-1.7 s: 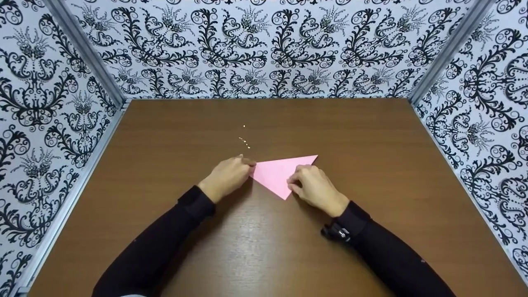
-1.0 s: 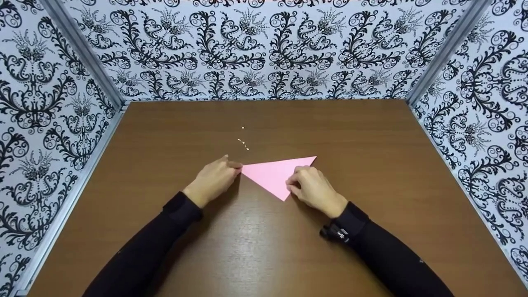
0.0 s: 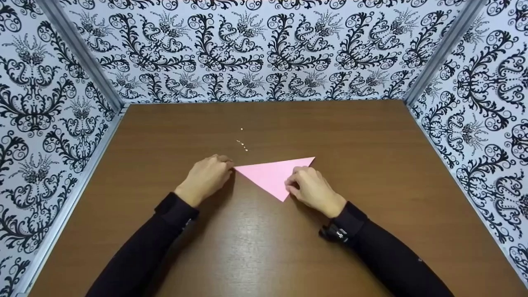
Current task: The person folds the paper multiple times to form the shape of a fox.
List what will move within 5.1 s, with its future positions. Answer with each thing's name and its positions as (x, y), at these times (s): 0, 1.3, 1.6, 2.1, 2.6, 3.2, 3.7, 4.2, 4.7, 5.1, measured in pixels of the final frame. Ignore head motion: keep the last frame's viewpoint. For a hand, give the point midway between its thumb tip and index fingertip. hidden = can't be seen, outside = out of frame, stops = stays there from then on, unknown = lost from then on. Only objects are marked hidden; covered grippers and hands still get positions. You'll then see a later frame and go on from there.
left hand: (234, 172) (271, 189) (272, 191) (272, 191) (271, 191) (272, 192) (271, 193) (271, 193) (275, 172) (274, 158)
right hand: (288, 190) (289, 190) (289, 189) (288, 186) (291, 183) (300, 169) (303, 167) (305, 167) (304, 162) (301, 157)

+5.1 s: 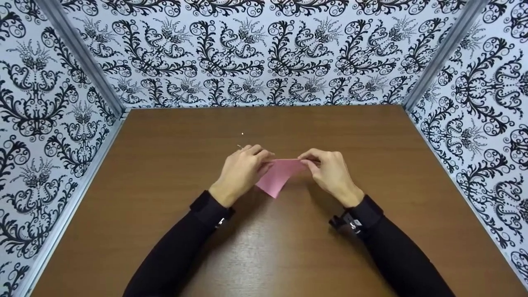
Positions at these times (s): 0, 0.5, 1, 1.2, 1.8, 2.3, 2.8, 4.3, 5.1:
left hand: (275, 162) (277, 159) (282, 168) (284, 169) (283, 168) (280, 166) (271, 158) (273, 161) (284, 170)
right hand: (302, 162) (302, 158) (289, 167) (288, 169) (290, 169) (294, 168) (308, 160) (305, 154) (293, 170)

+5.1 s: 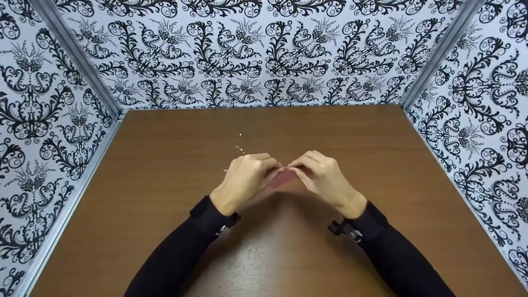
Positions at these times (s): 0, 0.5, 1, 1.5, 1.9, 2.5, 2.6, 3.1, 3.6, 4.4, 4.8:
pink origami paper: (281, 177) (285, 179) (286, 181) (284, 175) (284, 169) (286, 163) (287, 161) (289, 160) (290, 159) (289, 168) (289, 178)
left hand: (283, 171) (285, 173) (284, 175) (276, 170) (269, 164) (257, 155) (256, 154) (250, 152) (249, 151) (271, 159) (274, 164)
right hand: (292, 171) (292, 174) (292, 175) (296, 170) (303, 164) (312, 157) (313, 157) (316, 155) (317, 154) (308, 164) (303, 168)

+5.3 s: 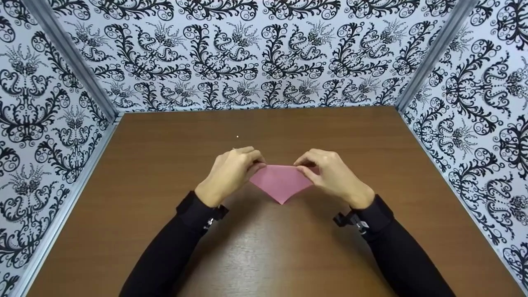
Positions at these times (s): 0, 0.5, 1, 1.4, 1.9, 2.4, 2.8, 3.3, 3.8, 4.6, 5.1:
left hand: (266, 167) (260, 170) (257, 173) (257, 175) (266, 179) (273, 191) stops
right hand: (298, 170) (294, 173) (289, 192) (287, 194) (286, 196) (285, 196) (287, 192) (303, 173) (306, 172) (296, 184) (284, 204)

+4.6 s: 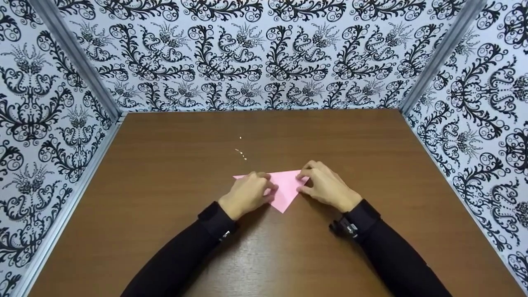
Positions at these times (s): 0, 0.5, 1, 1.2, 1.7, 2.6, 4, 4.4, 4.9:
left hand: (277, 195) (277, 195) (277, 195) (277, 195) (276, 193) (271, 190) (268, 186) stops
right hand: (299, 187) (286, 207) (285, 208) (285, 207) (286, 204) (283, 198) (281, 184) stops

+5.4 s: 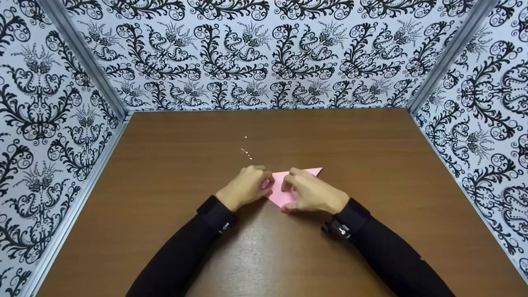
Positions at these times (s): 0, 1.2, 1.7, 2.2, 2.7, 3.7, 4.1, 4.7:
right hand: (285, 203) (284, 192) (283, 179) stops

